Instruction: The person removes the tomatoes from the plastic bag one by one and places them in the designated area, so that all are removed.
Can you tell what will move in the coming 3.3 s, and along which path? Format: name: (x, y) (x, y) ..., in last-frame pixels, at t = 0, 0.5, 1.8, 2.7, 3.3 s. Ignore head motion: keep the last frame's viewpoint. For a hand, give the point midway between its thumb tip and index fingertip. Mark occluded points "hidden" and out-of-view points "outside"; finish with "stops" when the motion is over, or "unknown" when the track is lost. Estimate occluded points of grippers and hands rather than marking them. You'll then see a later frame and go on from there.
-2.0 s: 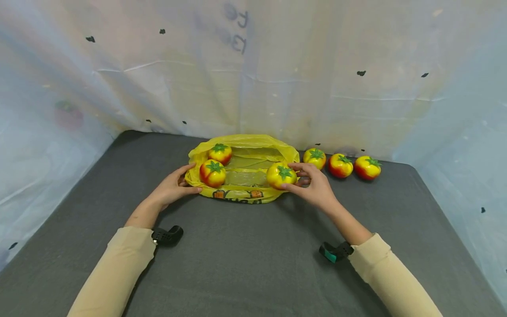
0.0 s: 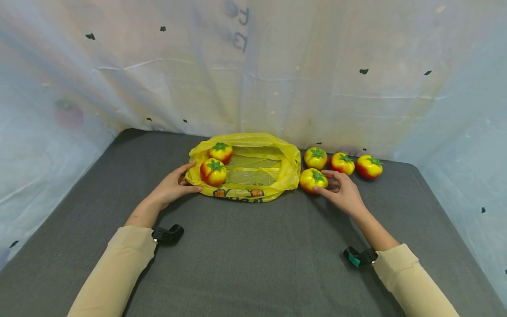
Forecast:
right hand: (316, 180) (318, 180) (311, 162) (278, 156) (259, 159)

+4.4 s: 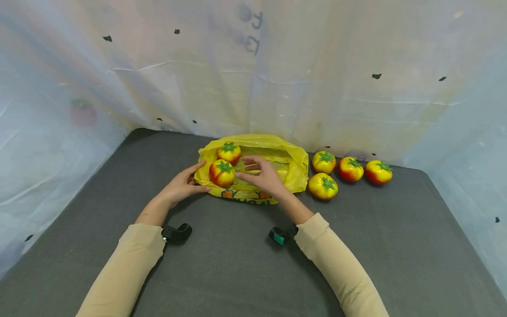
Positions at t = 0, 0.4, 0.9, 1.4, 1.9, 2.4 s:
yellow-red tomato: (222, 173) (222, 173) (222, 173) (222, 173) (230, 173) (238, 174)
right hand: (236, 167) (228, 169) (221, 171) (220, 171) (228, 171) (236, 173)

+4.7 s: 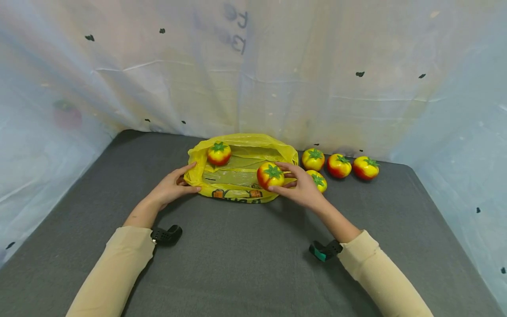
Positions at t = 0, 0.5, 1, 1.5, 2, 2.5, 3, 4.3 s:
yellow-red tomato: (270, 176) (275, 176) (284, 173) (293, 170) (307, 164) (321, 164) (333, 166) (341, 185)
right hand: (269, 176) (275, 176) (283, 173) (293, 169) (308, 163) (321, 163) (332, 165) (340, 184)

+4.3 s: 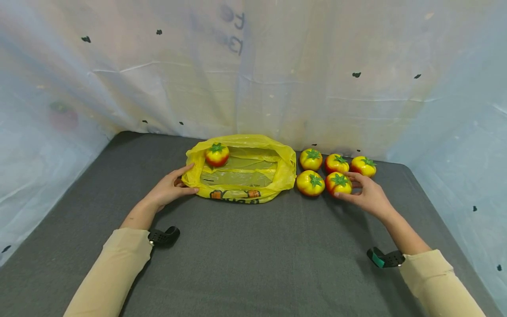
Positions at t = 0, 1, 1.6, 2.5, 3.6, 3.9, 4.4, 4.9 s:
right hand: (338, 184) (337, 185) (338, 184) (341, 168) (308, 157) (301, 156) (290, 157) (281, 157)

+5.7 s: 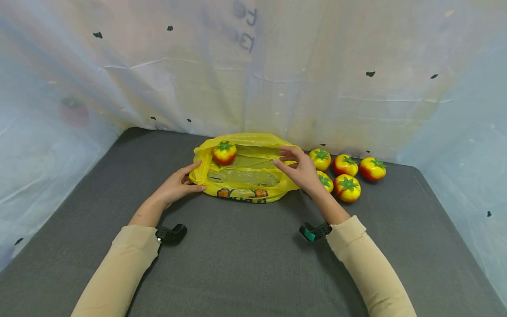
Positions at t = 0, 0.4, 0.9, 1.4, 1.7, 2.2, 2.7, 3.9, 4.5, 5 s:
right hand: (274, 155) (266, 155) (256, 156) (250, 156) (245, 156) (237, 155) (233, 154) (223, 150) (223, 152) (229, 157)

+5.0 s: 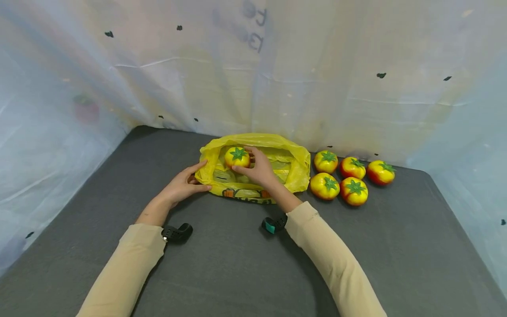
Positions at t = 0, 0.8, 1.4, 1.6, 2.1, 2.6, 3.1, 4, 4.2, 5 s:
yellow-red tomato: (237, 159) (245, 166) (253, 171) (255, 172) (265, 173) (275, 169) (284, 168) (301, 163) (307, 162) (327, 161)
right hand: (235, 157) (243, 165) (250, 170) (253, 171) (263, 172) (274, 169) (284, 167) (302, 163) (308, 161) (328, 160)

